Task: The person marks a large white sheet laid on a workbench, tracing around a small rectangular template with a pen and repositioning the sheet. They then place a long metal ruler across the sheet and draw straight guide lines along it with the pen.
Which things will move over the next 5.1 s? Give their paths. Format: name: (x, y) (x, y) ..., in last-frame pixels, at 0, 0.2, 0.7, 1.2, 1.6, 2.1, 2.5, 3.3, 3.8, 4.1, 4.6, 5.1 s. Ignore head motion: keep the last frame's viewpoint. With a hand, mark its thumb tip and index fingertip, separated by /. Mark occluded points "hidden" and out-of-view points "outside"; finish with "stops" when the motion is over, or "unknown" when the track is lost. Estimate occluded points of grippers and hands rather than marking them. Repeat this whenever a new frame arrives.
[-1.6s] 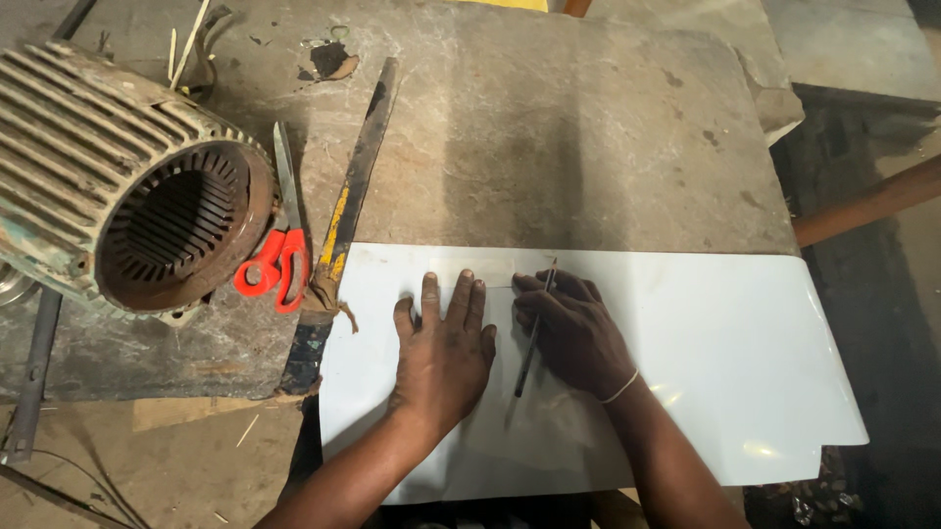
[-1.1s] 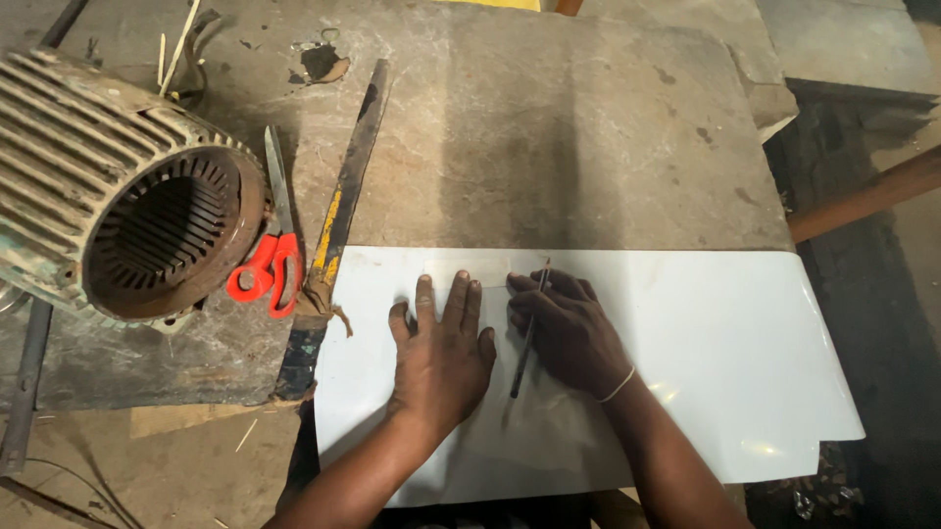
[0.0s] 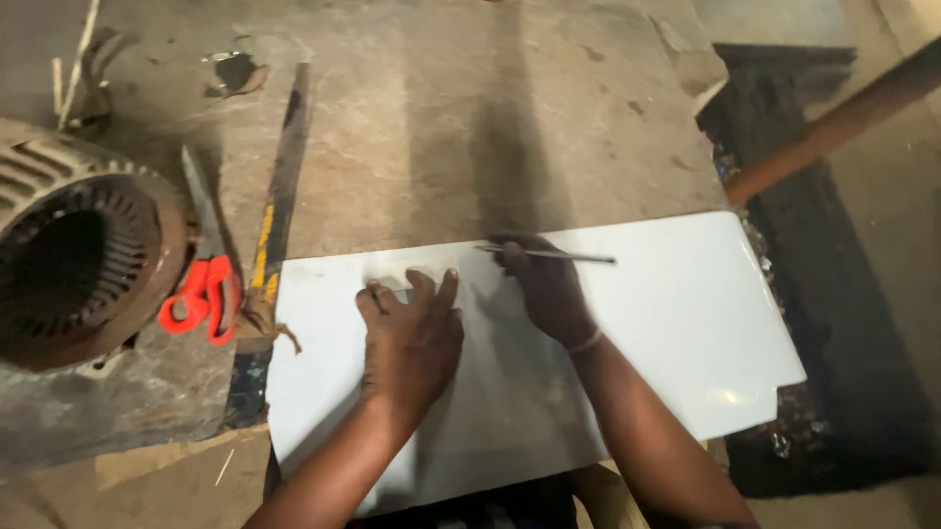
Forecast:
small off-white rectangular template: (416, 270) (413, 270) (407, 272) (410, 272) (408, 270) (489, 263) (488, 260) (488, 260) (485, 261) (486, 260) (476, 257) (461, 253)
dark striped pencil: (545, 254) (514, 255) (500, 256) (505, 255) (557, 268) (548, 303) (541, 305) (540, 306) (540, 308) (539, 308) (576, 278) (549, 245)
left hand: (457, 313)/(446, 268) (451, 317)/(443, 269) (441, 319)/(436, 270) (445, 318)/(439, 270) (443, 316)/(438, 269) (506, 328)/(497, 275) (508, 330)/(491, 277) (509, 330)/(492, 277) (509, 331)/(489, 276) (509, 331)/(489, 276) (495, 305)/(505, 256) (468, 293)/(485, 258)
right hand: (505, 251)/(492, 241) (475, 260)/(473, 250) (467, 266)/(463, 259) (469, 267)/(465, 260) (536, 253)/(526, 239) (528, 293)/(524, 276) (522, 291)/(523, 278) (521, 294)/(523, 280) (518, 295)/(522, 280) (518, 295)/(523, 282) (549, 265)/(541, 244) (514, 254)/(512, 246)

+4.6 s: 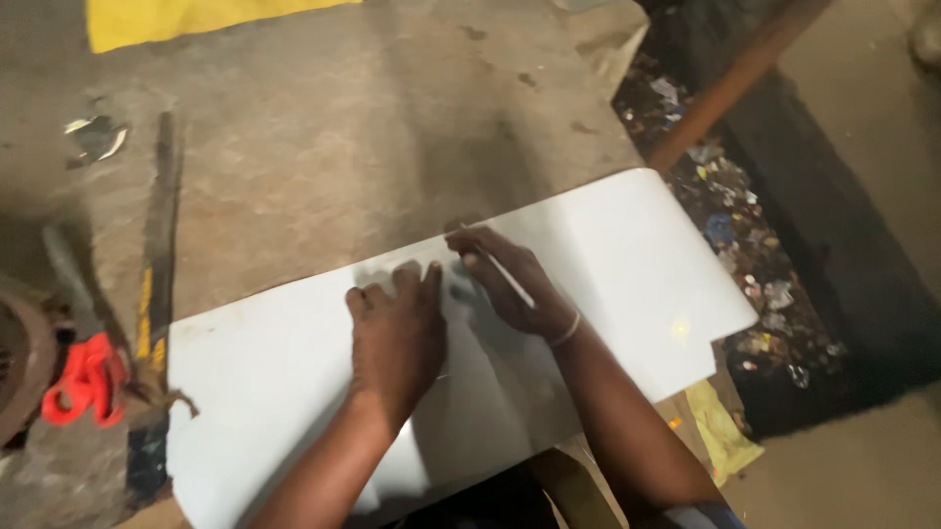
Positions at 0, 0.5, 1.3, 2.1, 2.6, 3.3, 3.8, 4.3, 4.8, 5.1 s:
large glossy white sheet: (465, 353) (465, 353) (465, 353) (461, 355) (480, 241) (450, 263) stops
small off-white rectangular template: (398, 267) (387, 265) (387, 266) (386, 292) (337, 346) (359, 367) (359, 368) (347, 375) (325, 383) (321, 383)
dark striped pencil: (498, 269) (475, 238) (473, 236) (490, 343) (522, 222) (438, 401) (445, 399) (482, 360) (440, 341) (432, 345)
left hand: (429, 312)/(429, 260) (403, 305)/(415, 265) (401, 306)/(415, 264) (421, 311)/(409, 278) (385, 390)/(348, 349) (414, 420)/(368, 375) (412, 423)/(369, 379) (415, 426)/(378, 369) (399, 436)/(367, 366) (395, 438)/(364, 369)
right hand: (468, 262)/(456, 242) (440, 255)/(437, 248) (439, 254)/(437, 249) (474, 331)/(482, 296) (511, 205)/(519, 175) (401, 402)/(395, 381) (410, 400)/(406, 384) (433, 339)/(413, 329) (391, 358)/(390, 352) (385, 362)/(385, 353)

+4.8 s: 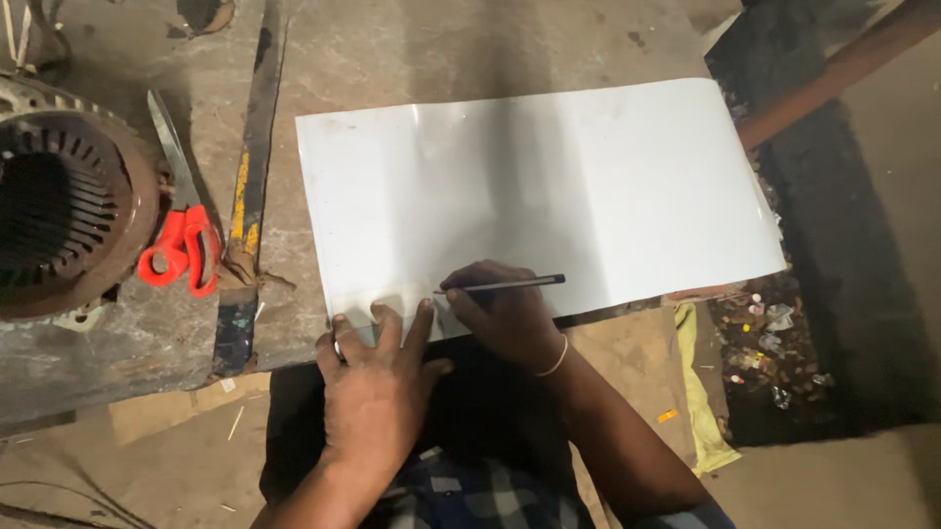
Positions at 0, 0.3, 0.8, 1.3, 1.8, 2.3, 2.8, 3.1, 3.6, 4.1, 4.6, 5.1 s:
small off-white rectangular template: (382, 304) (378, 303) (378, 303) (377, 302) (373, 307) (429, 306) (435, 300) (437, 299) (441, 298) (438, 299) (429, 298) (421, 299)
dark striped pencil: (500, 285) (492, 287) (490, 286) (489, 284) (552, 290) (504, 329) (506, 326) (508, 325) (509, 322) (517, 314) (543, 289) (529, 292)
left hand: (444, 367)/(425, 296) (439, 369)/(421, 298) (439, 369)/(421, 296) (439, 367)/(421, 295) (425, 373)/(400, 307) (456, 376)/(443, 319) (457, 371)/(446, 316) (460, 371)/(451, 316) (462, 371)/(455, 315) (462, 363)/(462, 303) (459, 360)/(464, 292) (449, 365)/(460, 294)
right hand: (450, 292)/(449, 286) (444, 295)/(444, 287) (444, 295)/(443, 289) (446, 291)/(443, 285) (528, 272)/(517, 250) (465, 311)/(463, 297) (471, 309)/(469, 292) (475, 308)/(473, 291) (479, 305)/(476, 288) (482, 292)/(478, 268) (497, 289)/(493, 277) (488, 296)/(484, 285)

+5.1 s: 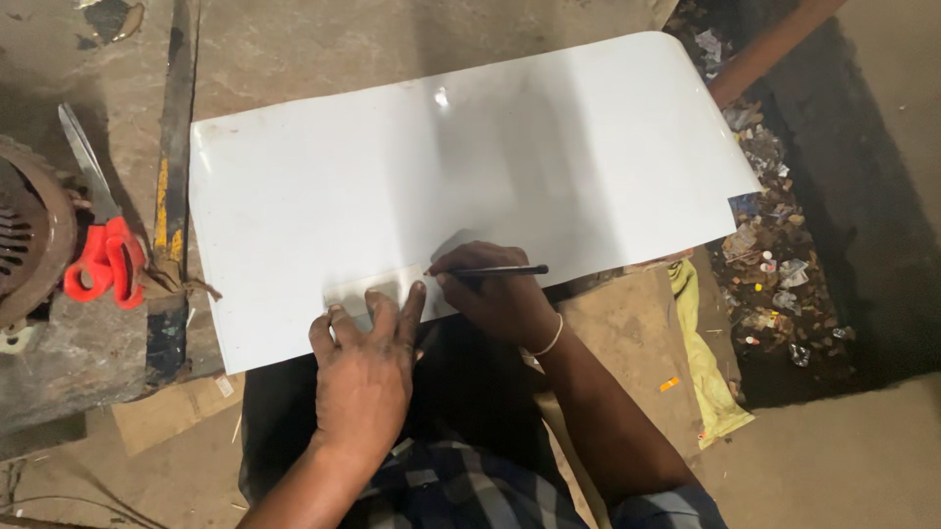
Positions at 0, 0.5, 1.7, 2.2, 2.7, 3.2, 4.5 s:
small off-white rectangular template: (378, 289) (378, 289) (469, 263) (468, 263) (466, 264) (463, 264) (456, 264)
dark striped pencil: (487, 272) (487, 269) (549, 273) (545, 275) (544, 275) (591, 236) (563, 248)
left hand: (414, 353)/(417, 280) (409, 348)/(415, 282) (488, 343)/(480, 281) (490, 342)/(477, 283) (488, 342)/(474, 282) (498, 320)/(498, 253) (482, 329)/(489, 254)
right hand: (444, 279)/(440, 270) (442, 277)/(439, 268) (510, 271)/(506, 246) (509, 269)/(503, 243) (506, 269)/(502, 249) (540, 233)/(527, 216) (516, 256)/(511, 246)

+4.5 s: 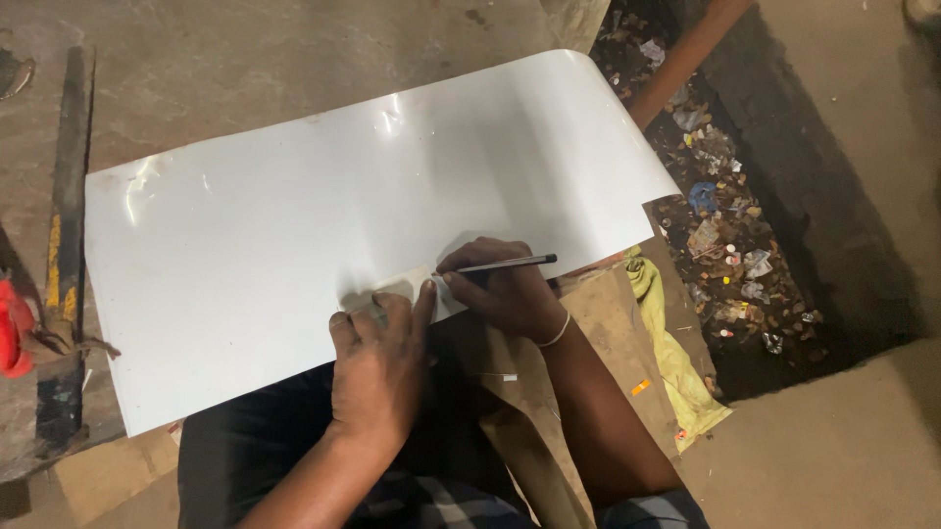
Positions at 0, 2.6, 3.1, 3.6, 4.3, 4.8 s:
small off-white rectangular template: (393, 291) (434, 288) (429, 288) (434, 292) (503, 269) (407, 360)
dark striped pencil: (496, 266) (488, 337) (486, 339) (492, 340) (556, 299) (468, 367)
right hand: (450, 278)/(444, 268) (450, 297)/(445, 272) (447, 300)/(445, 273) (452, 300)/(449, 276) (521, 278)/(522, 259) (436, 366)/(441, 339)

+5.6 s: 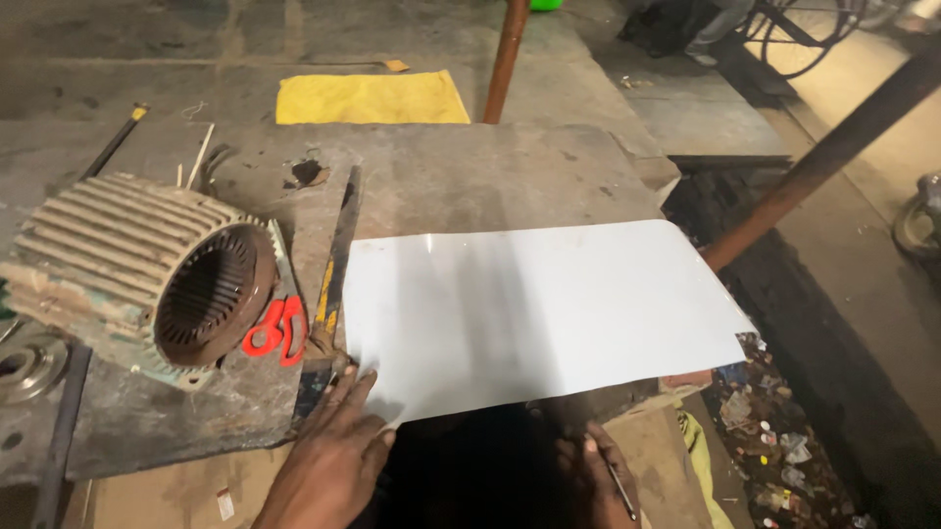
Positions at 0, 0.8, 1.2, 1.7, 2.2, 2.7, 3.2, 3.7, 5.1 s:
large glossy white sheet: (538, 313) (556, 359) (537, 379) (518, 296) (494, 271) (482, 262) (469, 267) stops
small off-white rectangular template: hidden hidden hidden hidden (410, 513) (364, 368) (418, 366) (422, 366) (416, 359)
dark striped pencil: (613, 478) (615, 462) (652, 362) (604, 311) (538, 328) (511, 367) (517, 382) (528, 380) (507, 368)
left hand: (386, 434)/(384, 418) outside/(525, 519) (486, 520)/(488, 511) (449, 508)/(453, 499) (392, 526)/(416, 494) (355, 404)/(378, 374) (407, 410)/(424, 391) (416, 401)/(434, 388) (409, 396)/(432, 383)
right hand: (593, 438)/(591, 419) (585, 410)/(593, 406) (596, 360)/(600, 323) (579, 315)/(604, 261) (526, 310)/(529, 279) (498, 356)/(494, 324) (498, 372)/(492, 337) (510, 370)/(501, 334) (464, 384)/(463, 379)

